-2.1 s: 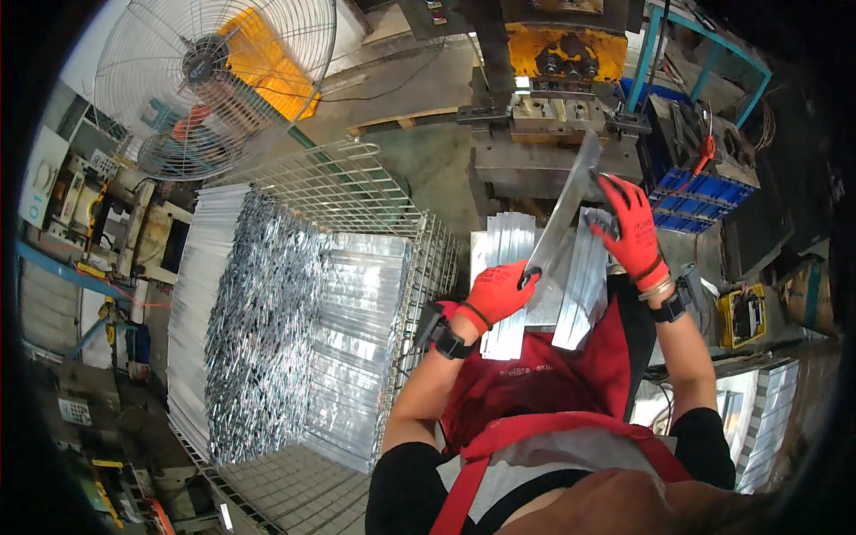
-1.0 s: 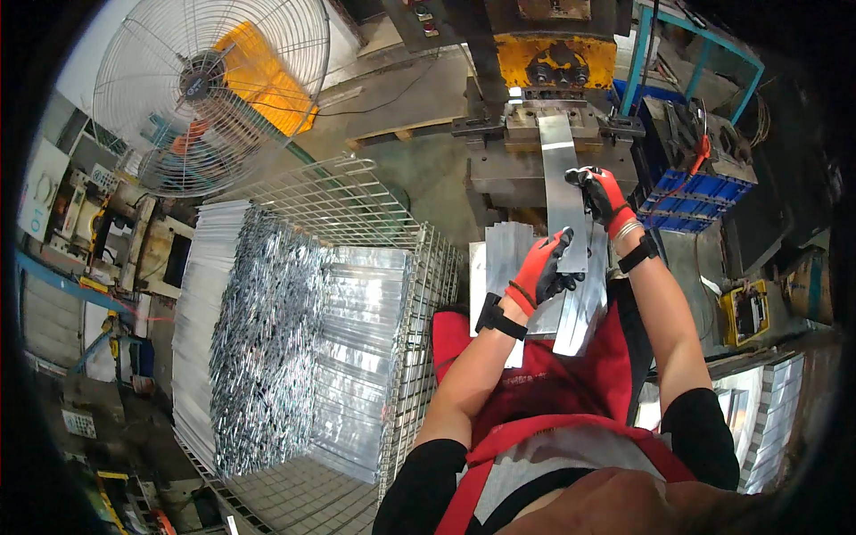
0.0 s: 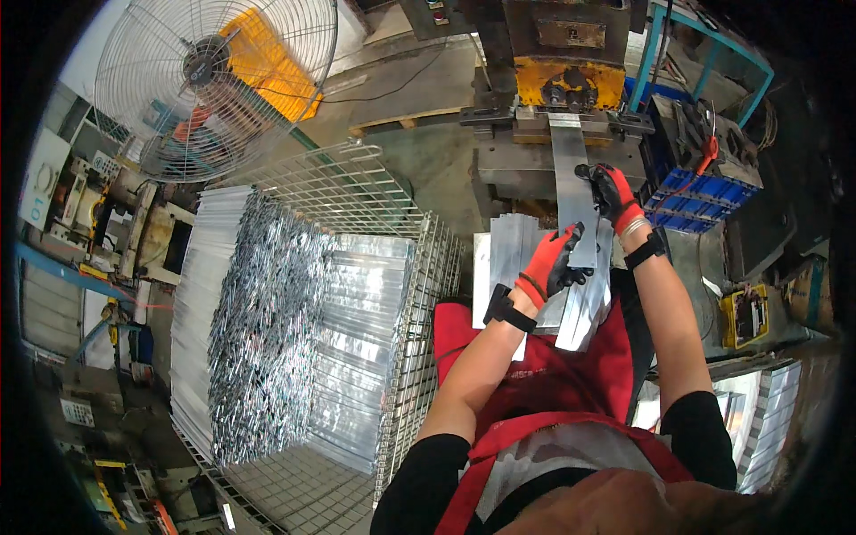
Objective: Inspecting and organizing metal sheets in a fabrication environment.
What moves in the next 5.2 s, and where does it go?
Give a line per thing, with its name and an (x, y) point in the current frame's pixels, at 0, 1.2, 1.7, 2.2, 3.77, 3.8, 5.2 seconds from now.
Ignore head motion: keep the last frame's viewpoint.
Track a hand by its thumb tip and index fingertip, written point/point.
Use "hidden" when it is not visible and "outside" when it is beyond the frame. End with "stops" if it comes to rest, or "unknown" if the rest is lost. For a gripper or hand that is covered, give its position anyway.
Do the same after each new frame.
orange air blow gun: (709, 148) (709, 148) (709, 148) (728, 146) (588, 155) (587, 156) (730, 156)
long silver metal strip: (574, 191) (555, 278) (521, 279) stops
left hand: (580, 245)/(580, 229) (547, 330)/(542, 326) (511, 323)/(488, 324) (502, 301)/(488, 296) (503, 276)/(526, 276) (504, 276)/(527, 277) (480, 287)/(488, 288)
right hand: (589, 168)/(579, 173) (586, 282)/(575, 276) (705, 183)/(714, 182) (720, 156)/(729, 162) (612, 182)/(617, 166) (611, 183)/(616, 167) (711, 168)/(716, 163)

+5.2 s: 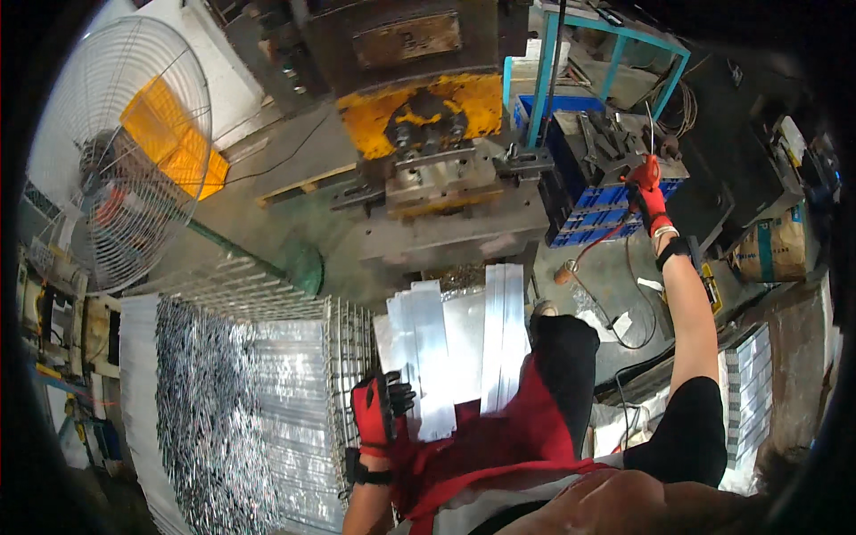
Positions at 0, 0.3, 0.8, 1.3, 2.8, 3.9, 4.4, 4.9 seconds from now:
orange air blow gun: (650, 167) (637, 147) (629, 151) (635, 163) (622, 147) stops
long silver metal strip: hidden hidden hidden hidden hidden (509, 323) (516, 346) (468, 272)
left hand: (386, 382)/(397, 376) (383, 375)/(392, 374) (398, 381)/(403, 378) (409, 376)/(414, 375) (408, 368)/(415, 369) (508, 376)/(496, 349) (499, 397)/(493, 383) (462, 330)/(456, 314)
right hand: (629, 181)/(634, 173) (627, 164)/(633, 161) (622, 162)/(627, 163) (622, 168)/(627, 167) (622, 155)/(617, 158) (582, 344)/(579, 332) (571, 348)/(575, 324) (493, 297)/(478, 287)

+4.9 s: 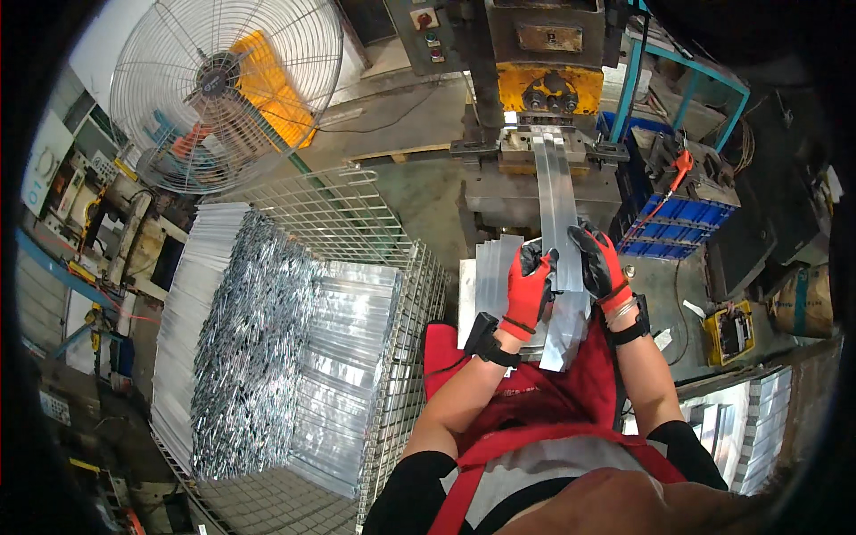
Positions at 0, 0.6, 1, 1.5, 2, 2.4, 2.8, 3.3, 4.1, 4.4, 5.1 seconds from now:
long silver metal strip: (559, 211) (562, 238) (555, 220) (558, 204) (557, 201) (553, 212) (548, 206) (549, 210) (551, 207) (539, 229) (564, 237)
left hand: (547, 258)/(544, 245) (552, 314)/(573, 305) (539, 265)/(563, 271) (559, 249)/(570, 254) (563, 247)/(570, 247) (550, 261)/(557, 263) (547, 248)/(555, 254) (548, 250)/(554, 260) (546, 251)/(555, 256) (523, 297)/(521, 292) (529, 298)/(537, 287)
right hand: (576, 234)/(565, 226) (579, 249)/(567, 241) (570, 217)/(570, 221) (573, 231)/(562, 218) (577, 223)/(564, 213) (569, 239)/(557, 232) (566, 217)/(557, 216) (559, 215)/(557, 223) (560, 211)/(562, 223) (570, 241)/(580, 215) (574, 210)/(574, 217)

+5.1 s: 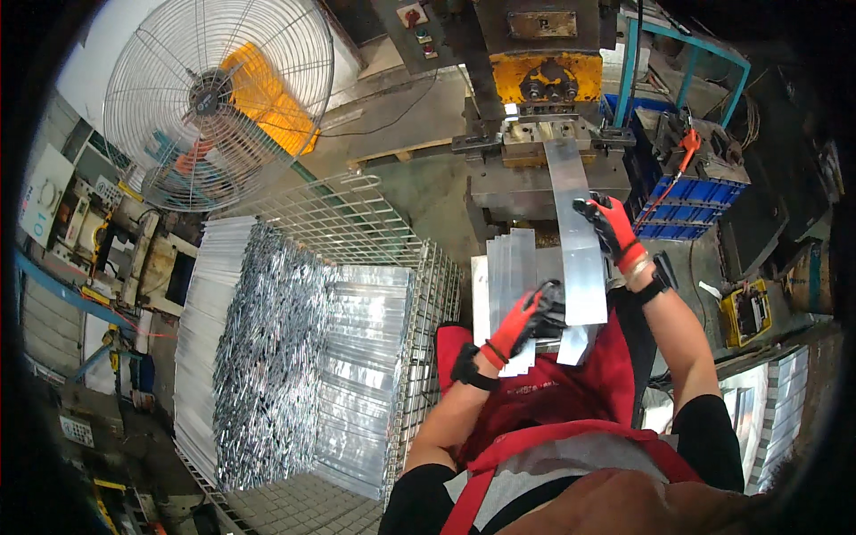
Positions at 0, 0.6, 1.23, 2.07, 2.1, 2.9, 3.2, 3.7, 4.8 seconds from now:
long silver metal strip: (576, 230) (560, 198) (560, 201) (558, 199) (558, 200) (569, 288) (548, 289) (521, 284) (521, 284)
long silver metal strip: hidden hidden hidden hidden hidden hidden (584, 289) (584, 289) (595, 275)
left hand: (543, 296)/(552, 283) (558, 252)/(576, 266) (566, 254)/(578, 263) (567, 252)/(579, 261) (566, 252)/(578, 260) (544, 342)/(562, 324) (554, 337)/(535, 328) (566, 336)/(533, 306) (580, 341)/(572, 316)
right hand: (585, 202)/(585, 208) (559, 174)/(562, 182) (563, 178)/(557, 179) (565, 178)/(558, 177) (564, 177)/(557, 177) (582, 275)/(560, 274) (597, 278)/(591, 265) (633, 291)/(633, 278) (582, 294)/(596, 264)

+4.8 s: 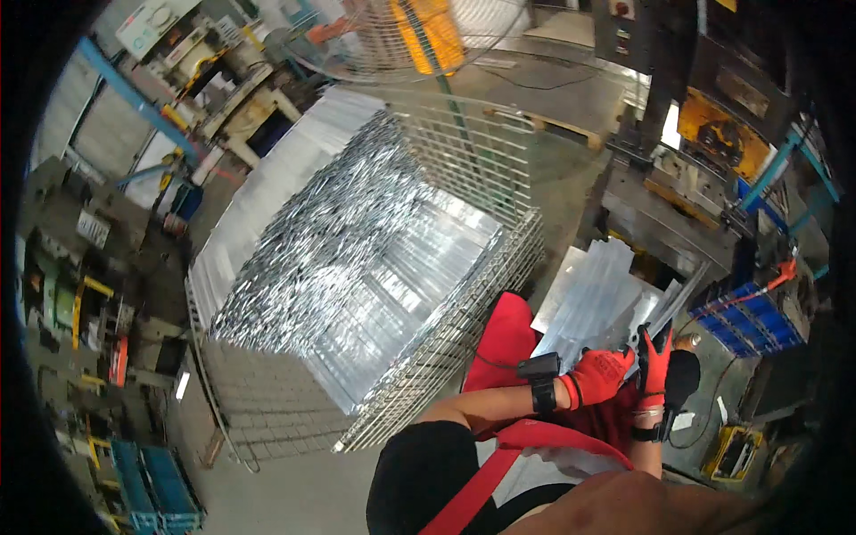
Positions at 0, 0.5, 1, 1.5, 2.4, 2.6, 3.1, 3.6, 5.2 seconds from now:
long silver metal strip: (662, 321) (653, 296) (663, 282) (675, 233) (657, 265) (662, 264) (664, 261) (665, 253) (667, 246)
left hand: (619, 373)/(625, 347) (608, 379)/(611, 342) (601, 366)/(605, 360) (579, 375)/(583, 367) (617, 349)/(607, 298) (636, 350)/(620, 291) (630, 306)/(652, 323) (642, 299)/(653, 315) (645, 318)/(650, 284)
right hand: (639, 332)/(663, 313) (638, 321)/(640, 308) (669, 291)/(657, 280) (688, 231)/(678, 219) (668, 260)/(662, 259) (662, 278)/(661, 268) (680, 257)/(676, 252) (673, 245)/(673, 260) (678, 228)/(674, 235)

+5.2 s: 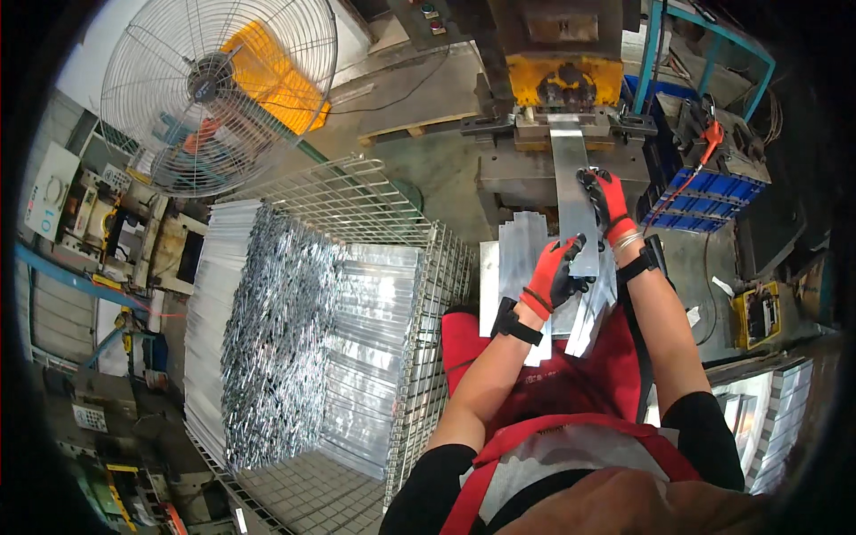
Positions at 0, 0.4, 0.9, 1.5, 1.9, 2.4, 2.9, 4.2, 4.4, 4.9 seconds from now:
long silver metal strip: (575, 198) (572, 192) (570, 226) (585, 215) (570, 194) (572, 193) (572, 191) (585, 266) (564, 276) (527, 287)
left hand: (586, 278)/(578, 240) (574, 249)/(581, 238) (534, 300)/(529, 285) (548, 277)/(561, 269) (569, 244)/(589, 251) (572, 241)/(588, 251) (573, 243)/(582, 245) (572, 357)/(543, 318) (566, 351)/(533, 324) (537, 314)/(527, 319)
right hand: (581, 172)/(581, 179) (581, 171)/(582, 180) (593, 240)/(591, 210) (591, 195)/(600, 205) (582, 170)/(577, 174) (586, 171)/(577, 170) (586, 171)/(577, 170) (596, 293)/(571, 272) (589, 288)/(569, 280) (619, 289)/(601, 285)

